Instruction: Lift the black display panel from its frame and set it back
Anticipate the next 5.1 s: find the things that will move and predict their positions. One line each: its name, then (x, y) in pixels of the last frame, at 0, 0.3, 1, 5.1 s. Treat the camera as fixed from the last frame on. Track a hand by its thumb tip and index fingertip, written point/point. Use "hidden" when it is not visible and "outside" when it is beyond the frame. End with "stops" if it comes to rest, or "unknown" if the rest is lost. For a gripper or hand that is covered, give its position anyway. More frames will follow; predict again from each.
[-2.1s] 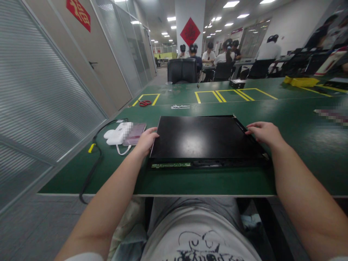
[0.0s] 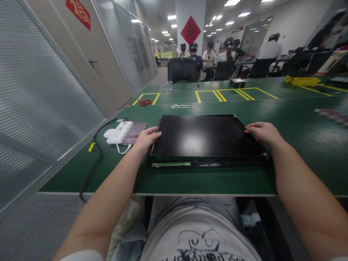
left hand: (163, 134)/(161, 129) (163, 138)/(160, 132) (163, 138)/(160, 133) (167, 136)/(168, 134)

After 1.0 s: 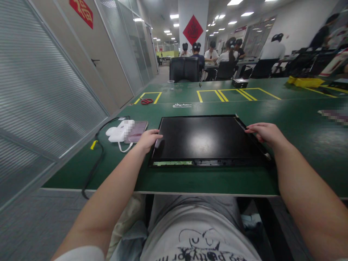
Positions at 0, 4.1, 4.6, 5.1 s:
left hand: (164, 137)/(162, 132) (169, 135)/(170, 133) (170, 137)/(171, 134) (172, 140)/(173, 138)

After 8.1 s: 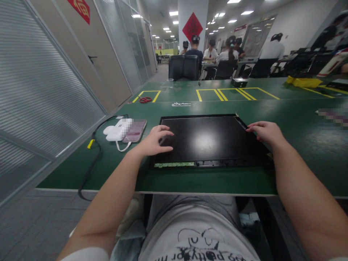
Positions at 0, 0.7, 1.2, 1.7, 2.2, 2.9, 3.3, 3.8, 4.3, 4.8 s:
left hand: (171, 149)/(173, 137) (173, 160)/(180, 146) (165, 137)/(164, 129) (158, 138)/(159, 138) (159, 133)/(160, 130) (160, 132)/(158, 125) (162, 132)/(159, 125) (162, 134)/(160, 126) (163, 131)/(158, 125) (165, 128)/(159, 122)

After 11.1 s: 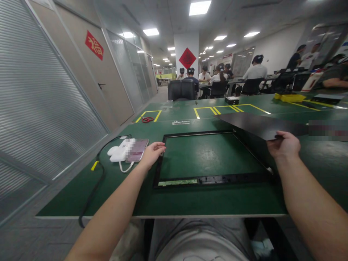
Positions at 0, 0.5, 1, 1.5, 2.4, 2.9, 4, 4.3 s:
black display panel: (260, 125) (230, 124) (220, 123) (211, 122) (209, 143) (205, 143) (204, 146) (203, 146)
left hand: (168, 149)/(164, 146) (160, 138)/(159, 136) (157, 138)/(158, 135) (161, 143)/(157, 137) (172, 155)/(166, 141) (168, 154)/(162, 141) stops
right hand: (275, 134)/(281, 131) (268, 134)/(268, 128) (266, 137)/(266, 129) (250, 140)/(251, 129) (246, 144)/(244, 138) (241, 145)/(239, 139) (238, 148)/(239, 139) (237, 148)/(238, 139)

